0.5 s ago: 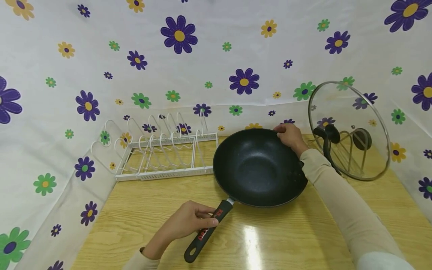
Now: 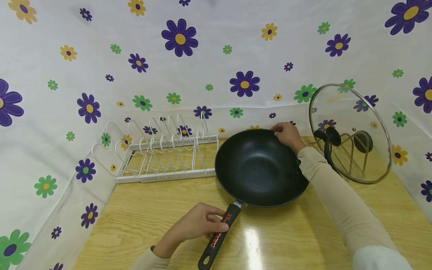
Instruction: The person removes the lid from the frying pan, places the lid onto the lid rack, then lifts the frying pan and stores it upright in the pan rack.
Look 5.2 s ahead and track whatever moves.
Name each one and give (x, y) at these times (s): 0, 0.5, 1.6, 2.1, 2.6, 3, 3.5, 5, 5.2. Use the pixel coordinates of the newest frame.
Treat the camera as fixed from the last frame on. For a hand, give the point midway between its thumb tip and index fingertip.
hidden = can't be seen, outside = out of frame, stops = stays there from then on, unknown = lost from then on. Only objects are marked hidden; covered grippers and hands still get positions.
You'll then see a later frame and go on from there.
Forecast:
left hand: (221, 215) (231, 219) (254, 227) (257, 222) (252, 211) (254, 206) (263, 207) (267, 213) (266, 214)
right hand: (264, 131) (261, 130) (256, 128) (257, 121) (261, 126) (265, 153) (273, 187) (249, 238) (249, 235)

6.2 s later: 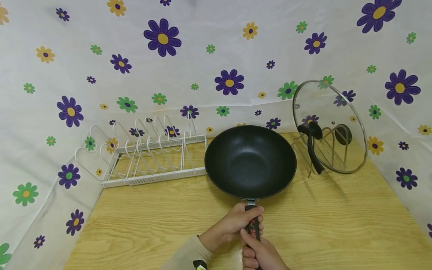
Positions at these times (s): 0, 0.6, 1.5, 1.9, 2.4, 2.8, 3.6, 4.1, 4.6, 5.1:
black frying pan: (250, 164) (250, 164) (250, 164) (251, 164) (250, 163) (250, 158) (249, 151) (246, 143) (237, 133) (224, 123)
left hand: (254, 207) (255, 211) (253, 212) (254, 212) (255, 211) (257, 210) (257, 206) (255, 202) (248, 194) (236, 187)
right hand: (235, 230) (235, 232) (235, 241) (237, 241) (236, 241) (239, 241) (244, 243) (243, 239) (237, 234) (224, 227)

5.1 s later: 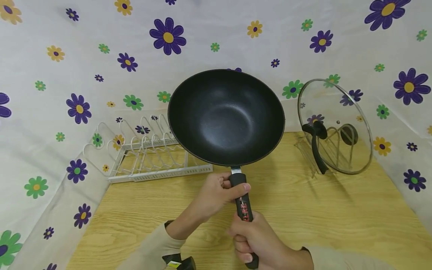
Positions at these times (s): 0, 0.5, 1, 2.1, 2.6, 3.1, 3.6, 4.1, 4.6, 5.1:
black frying pan: (227, 121) (208, 113) (196, 108) (158, 98) (148, 92) (141, 88) (137, 88) (137, 92) (140, 93) (145, 94)
left hand: (239, 185) (222, 180) (211, 177) (181, 170) (172, 169) (168, 164) (160, 165) stops
right hand: (225, 223) (209, 220) (201, 216) (176, 207) (165, 205) (158, 204) (152, 203) (148, 201) stops

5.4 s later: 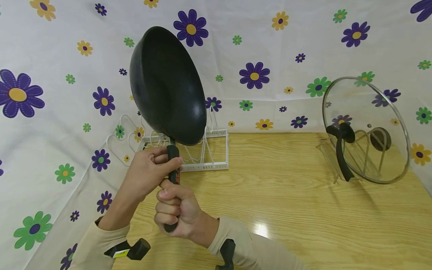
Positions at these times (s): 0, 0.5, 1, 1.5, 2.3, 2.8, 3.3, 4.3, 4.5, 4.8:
black frying pan: (168, 91) (174, 93) (177, 93) (182, 96) (186, 98) (189, 100) (190, 102) (190, 105) stops
left hand: (176, 158) (179, 157) (180, 156) (182, 155) (185, 152) (188, 156) (189, 156) (192, 156) stops
right hand: (166, 192) (169, 190) (170, 188) (172, 186) (177, 184) (180, 184) (182, 184) (186, 185) stops

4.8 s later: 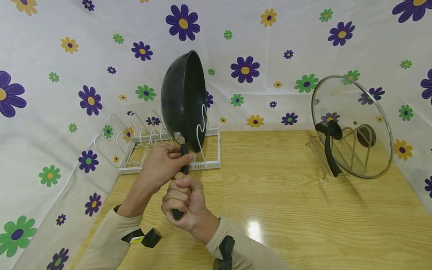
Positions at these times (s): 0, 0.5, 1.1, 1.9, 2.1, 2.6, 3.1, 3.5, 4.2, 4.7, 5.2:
black frying pan: (184, 104) (184, 107) (185, 109) (186, 111) (186, 111) (187, 113) (187, 115) (188, 116) (188, 119) stops
left hand: (186, 157) (186, 157) (188, 159) (190, 160) (190, 161) (191, 162) (192, 164) (192, 163) (192, 166) stops
right hand: (181, 182) (181, 183) (184, 185) (186, 187) (187, 188) (188, 189) (188, 190) stops

